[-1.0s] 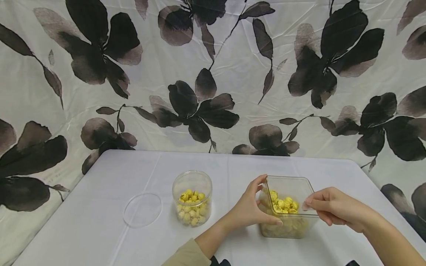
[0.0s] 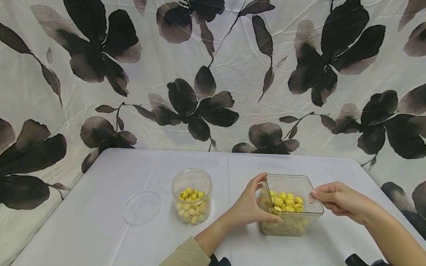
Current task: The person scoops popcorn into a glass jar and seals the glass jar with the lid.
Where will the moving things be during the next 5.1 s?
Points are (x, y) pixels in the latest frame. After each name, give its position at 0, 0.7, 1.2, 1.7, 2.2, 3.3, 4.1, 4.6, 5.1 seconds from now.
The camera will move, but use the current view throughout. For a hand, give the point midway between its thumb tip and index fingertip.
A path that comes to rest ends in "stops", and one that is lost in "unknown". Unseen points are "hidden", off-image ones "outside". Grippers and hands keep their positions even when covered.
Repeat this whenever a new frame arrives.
right hand: (303, 196) (302, 192) (306, 192) (310, 193) (310, 193) (310, 193) (313, 193) stops

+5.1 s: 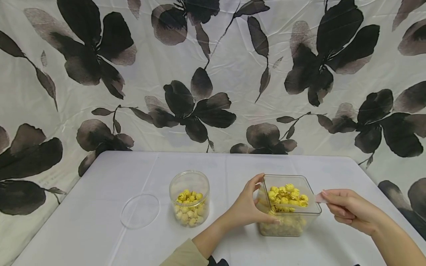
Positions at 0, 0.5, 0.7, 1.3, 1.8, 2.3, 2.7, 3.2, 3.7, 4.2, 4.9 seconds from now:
translucent plastic scoop: (298, 200) (299, 201) (299, 202) (300, 199) (306, 195) (305, 193) (304, 190) (304, 188) (304, 186) (303, 183) (295, 177)
right hand: (310, 196) (312, 197) (311, 198) (313, 196) (319, 194) (320, 192) (319, 190) (320, 187) (320, 186) (320, 184) (312, 177)

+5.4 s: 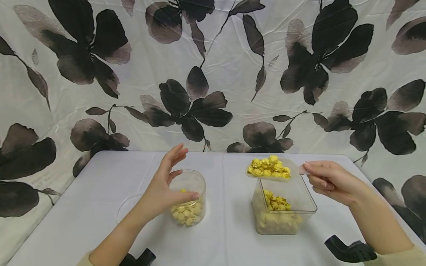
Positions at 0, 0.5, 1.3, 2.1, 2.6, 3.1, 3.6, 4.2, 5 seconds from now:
translucent plastic scoop: (278, 170) (258, 166) (216, 170) (205, 173) (215, 169) (230, 165) (249, 159) (273, 156) (306, 159)
left hand: (186, 169) (168, 179) (175, 189) stops
right hand: (295, 169) (274, 164) (230, 164) (213, 162) (228, 160) (247, 160) (265, 156) (292, 156) (324, 159)

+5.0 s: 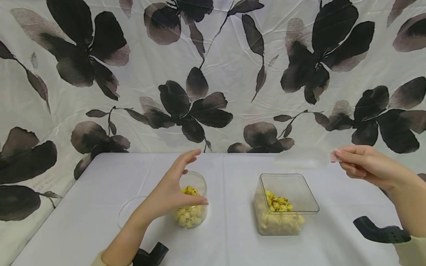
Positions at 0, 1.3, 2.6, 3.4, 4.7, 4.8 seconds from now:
translucent plastic scoop: (307, 159) (299, 188) (290, 198) (289, 198) (290, 204) (290, 204)
left hand: (199, 175) (256, 197) (263, 193) stops
right hand: (326, 159) (303, 177) (283, 187) (283, 187) (289, 195) (289, 195)

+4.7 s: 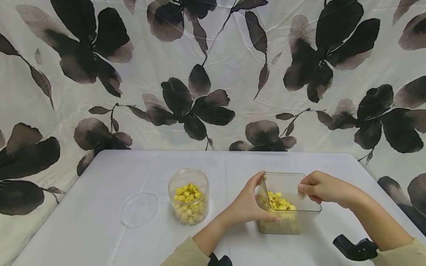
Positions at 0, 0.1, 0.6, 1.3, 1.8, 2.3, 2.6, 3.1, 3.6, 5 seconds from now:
right hand: (291, 193) (291, 193) (291, 199) (290, 198) (291, 194) (295, 197) (294, 195) (292, 193) (297, 196) (302, 192)

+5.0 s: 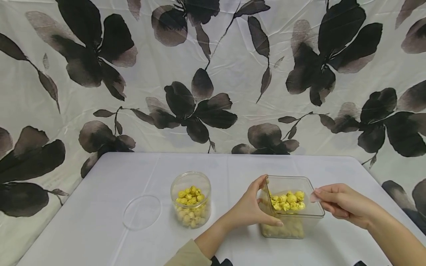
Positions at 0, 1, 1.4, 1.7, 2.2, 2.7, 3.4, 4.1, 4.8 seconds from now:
translucent plastic scoop: (296, 202) (297, 200) (299, 201) (298, 199) (299, 198) (300, 199) (296, 193) (294, 189) (300, 196)
right hand: (305, 195) (308, 193) (311, 195) (311, 194) (312, 194) (314, 196) (310, 191) (306, 187) (314, 193)

